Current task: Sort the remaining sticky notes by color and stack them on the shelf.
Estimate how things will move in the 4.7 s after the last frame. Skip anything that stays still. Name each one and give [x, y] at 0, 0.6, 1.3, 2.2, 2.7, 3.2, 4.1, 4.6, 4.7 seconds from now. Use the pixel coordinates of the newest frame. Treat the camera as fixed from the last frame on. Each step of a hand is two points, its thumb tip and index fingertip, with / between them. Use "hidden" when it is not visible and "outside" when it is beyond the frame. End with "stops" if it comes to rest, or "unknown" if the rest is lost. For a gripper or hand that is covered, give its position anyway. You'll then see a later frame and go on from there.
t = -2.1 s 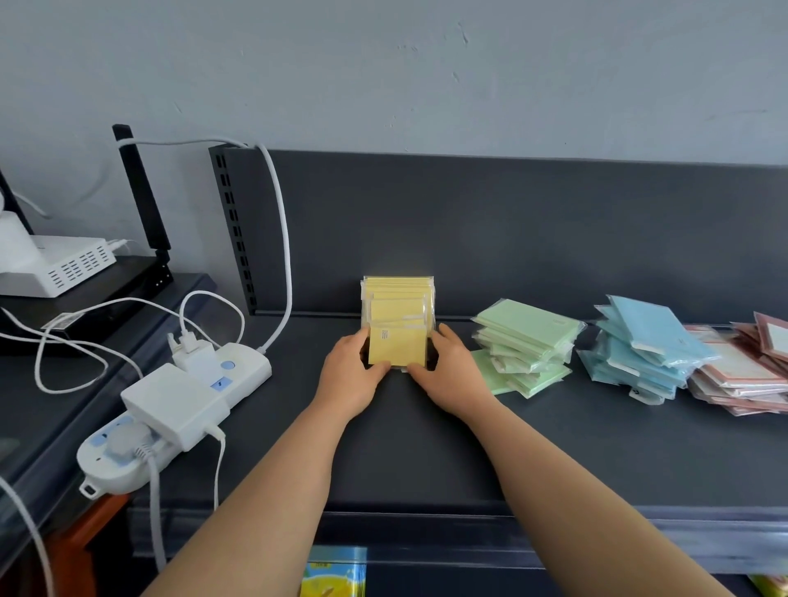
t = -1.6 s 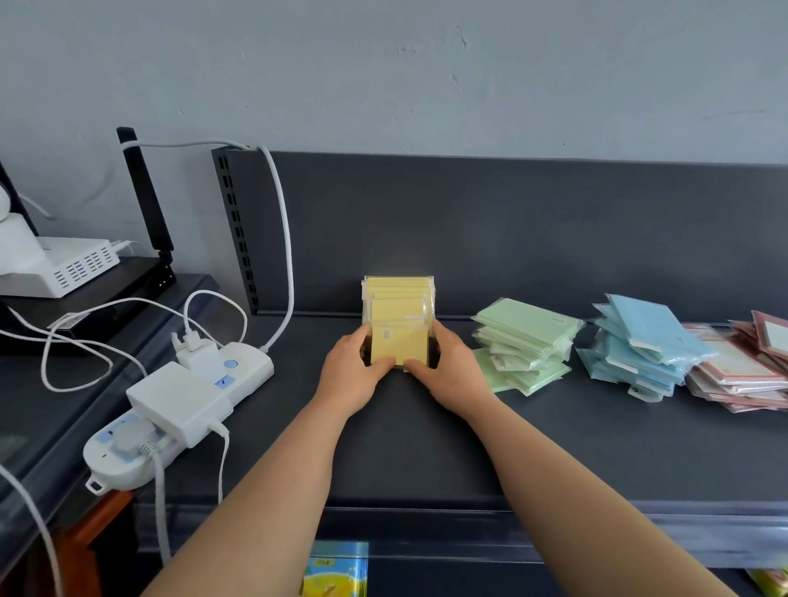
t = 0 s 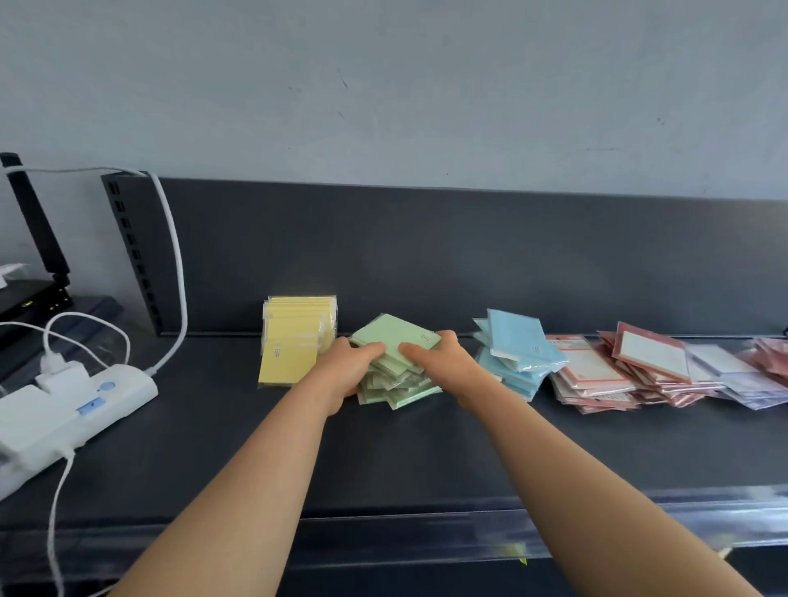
stack of green sticky note packs: [395, 356] [394, 384] [358, 408] [332, 422] [325, 414] [316, 420] [327, 409] [326, 374] [316, 382]
left hand: [384, 347]/[380, 349] [397, 387]/[380, 366] [351, 412]/[319, 382] [322, 474]/[283, 407] [295, 440]/[279, 408] [272, 440]/[261, 409] [301, 394]/[295, 339] [305, 393]/[296, 370] [296, 389]/[295, 368]
right hand: [401, 346]/[428, 339] [395, 408]/[412, 360] [371, 422]/[398, 366] [364, 438]/[380, 381] [351, 423]/[357, 380] [325, 423]/[336, 400] [347, 381]/[339, 345] [358, 363]/[345, 347] [347, 368]/[338, 351]

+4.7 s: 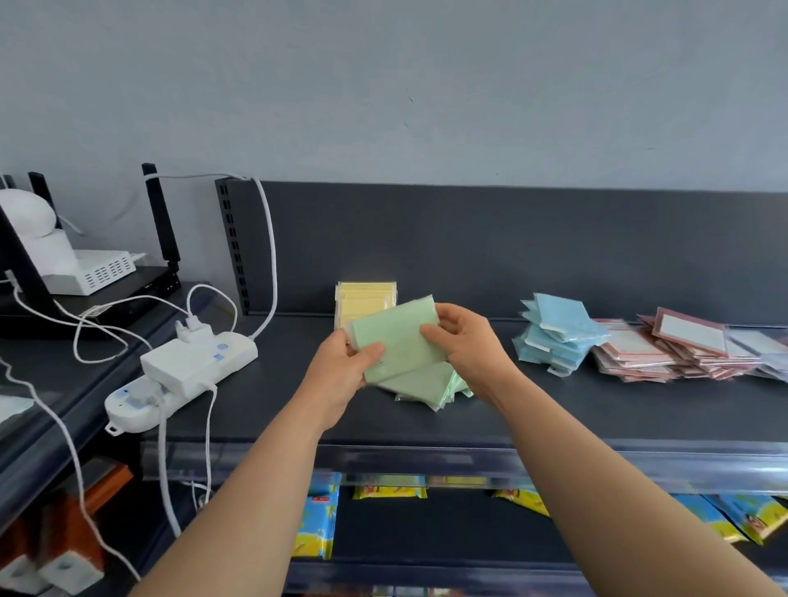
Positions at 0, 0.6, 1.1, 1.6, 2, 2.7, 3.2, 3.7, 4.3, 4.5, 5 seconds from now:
stack of green sticky note packs: [398, 340] [343, 347] [387, 357] [359, 359] [359, 361] [409, 353] [446, 292] [441, 305] [440, 306] [441, 306] [436, 292]
left hand: [381, 346]/[379, 330] [326, 351]/[319, 335] [372, 341]/[364, 331] [342, 355]/[330, 344] [343, 357]/[330, 345] [402, 353]/[382, 332] [429, 292]/[418, 272] [420, 307]/[413, 301] [420, 307]/[416, 301] [427, 303]/[416, 297] [420, 289]/[408, 281]
right hand: [424, 328]/[415, 315] [434, 387]/[459, 356] [415, 366]/[427, 341] [435, 376]/[473, 345] [460, 372]/[472, 361] [426, 334]/[437, 319] [464, 297]/[467, 282] [464, 313]/[464, 301] [465, 316]/[461, 305] [461, 315]/[461, 302] [470, 273]/[458, 283]

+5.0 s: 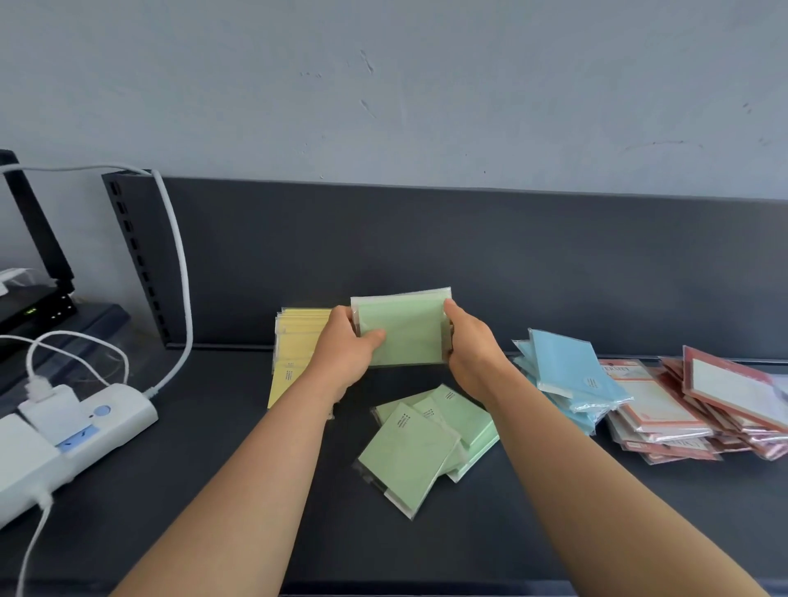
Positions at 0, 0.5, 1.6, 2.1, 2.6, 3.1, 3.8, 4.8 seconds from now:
stack of green sticky note packs: [401, 327] [355, 302] [412, 335] [413, 340] [411, 343] [413, 351] [418, 332] [411, 335]
left hand: [380, 325]/[366, 313] [332, 306]/[312, 288] [387, 333]/[385, 320] [387, 335]/[384, 331] [387, 352]/[386, 331] [389, 355]/[381, 345] [387, 340]/[384, 310] [392, 349]/[374, 325]
right hand: [446, 303]/[431, 316] [477, 299]/[471, 300] [448, 354]/[438, 332] [455, 352]/[441, 343] [457, 359]/[442, 357] [441, 352]/[444, 351] [462, 347]/[442, 325] [449, 353]/[445, 348]

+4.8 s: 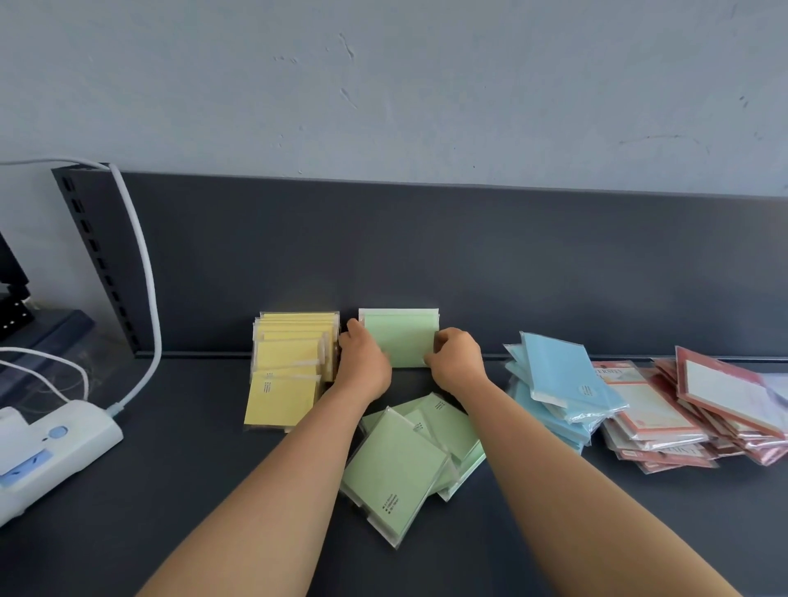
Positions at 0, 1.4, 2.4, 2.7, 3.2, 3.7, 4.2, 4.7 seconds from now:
stack of green sticky note packs: [399, 337] [400, 322] stops
wide green sticky note pack: hidden [409, 443] [406, 396] [405, 339] [403, 356] [400, 351] stops
square green sticky note pack: hidden [320, 488] [317, 513] stops
left hand: [379, 354]/[359, 329] [346, 534]/[301, 452] [380, 399]/[372, 393] [395, 367]/[392, 357] [367, 360]/[366, 352] [355, 355]/[361, 354] [362, 354]/[356, 349] [369, 361]/[360, 359]
right hand: [438, 357]/[434, 351] [423, 518]/[450, 466] [462, 405]/[456, 364] [427, 380]/[427, 368] [451, 353]/[447, 330] [444, 358]/[436, 339] [442, 365]/[440, 351] [443, 371]/[444, 349]

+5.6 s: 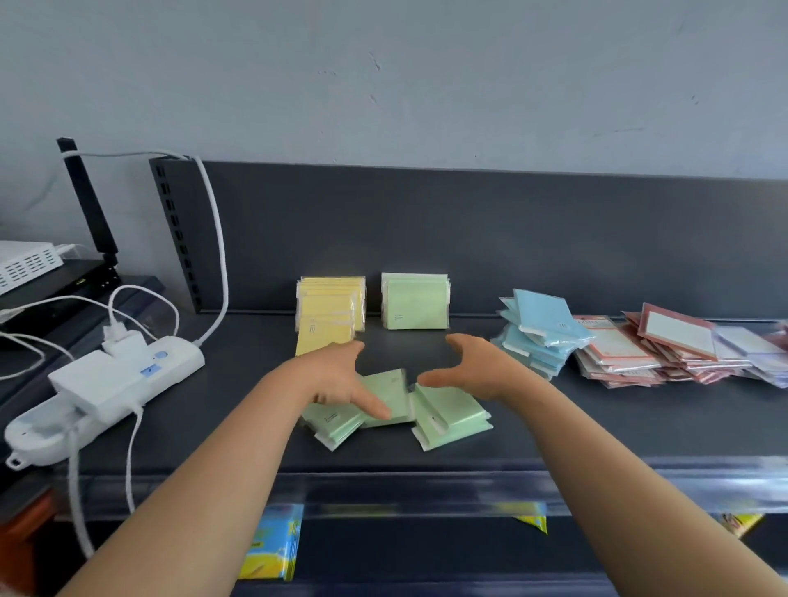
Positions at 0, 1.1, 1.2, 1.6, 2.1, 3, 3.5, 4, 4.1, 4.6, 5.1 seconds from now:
square green sticky note pack: [330, 417] [347, 395] [346, 388] [344, 382] [385, 363] [424, 324] [424, 309] stops
square green sticky note pack: [451, 405] [439, 414] [438, 419] [446, 377] [442, 355] [424, 329] [422, 314] stops
square green sticky note pack: [335, 434] [335, 434] [335, 434] [335, 434] [335, 434] [335, 434] [335, 434] [335, 434] [335, 434] [335, 434] [341, 398]
small green sticky note pack: [451, 430] [430, 438] [448, 443] [507, 410] stops
left hand: [391, 416]/[362, 343] [360, 429]/[340, 367] [365, 421]/[326, 346] [358, 350]/[321, 339] [373, 357]/[376, 346] [402, 336]/[394, 316] [398, 309]/[396, 289] [397, 331]/[389, 312] [397, 331]/[387, 311] [397, 360]/[378, 327] [357, 419]/[330, 363]
right hand: [417, 378]/[447, 331] [438, 447]/[438, 375] [432, 453]/[438, 383] [427, 404]/[454, 362] [456, 353]/[448, 358] [440, 331]/[443, 318] [441, 320]/[441, 322] [444, 333]/[445, 313] [444, 335]/[446, 318] [429, 349]/[441, 322] [406, 390]/[409, 362]

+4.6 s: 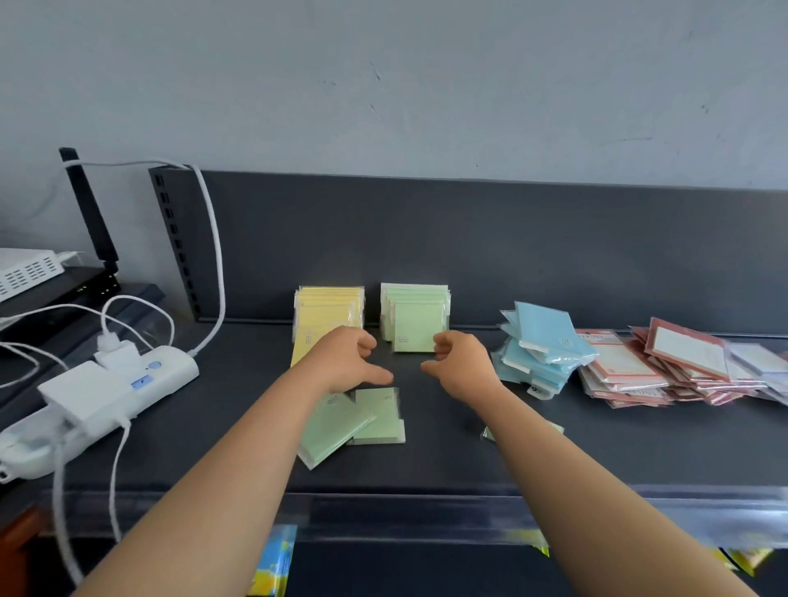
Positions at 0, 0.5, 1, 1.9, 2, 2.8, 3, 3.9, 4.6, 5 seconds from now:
square green sticky note pack: [331, 427] [336, 411] [405, 356] [416, 335] stops
small green sticky note pack: [378, 415] [378, 415] [378, 415] [378, 415] [378, 415] [378, 415] [373, 421] [416, 350] [443, 364] [522, 419]
left hand: [392, 375]/[375, 340] [349, 436]/[324, 376] [415, 327]/[395, 351] [398, 334]/[386, 343] [401, 338]/[387, 344] [391, 408]/[379, 363] [387, 437]/[376, 386] [393, 356]/[395, 340] [420, 348]/[417, 336] [505, 407]/[496, 410]
right hand: [426, 363]/[440, 334] [401, 407]/[404, 378] [417, 370]/[418, 372] [445, 346]/[443, 320] [443, 349]/[446, 321] [436, 370]/[452, 337] [434, 383]/[448, 350] [437, 360]/[437, 342] [464, 378]/[467, 364] [545, 434]/[552, 423]

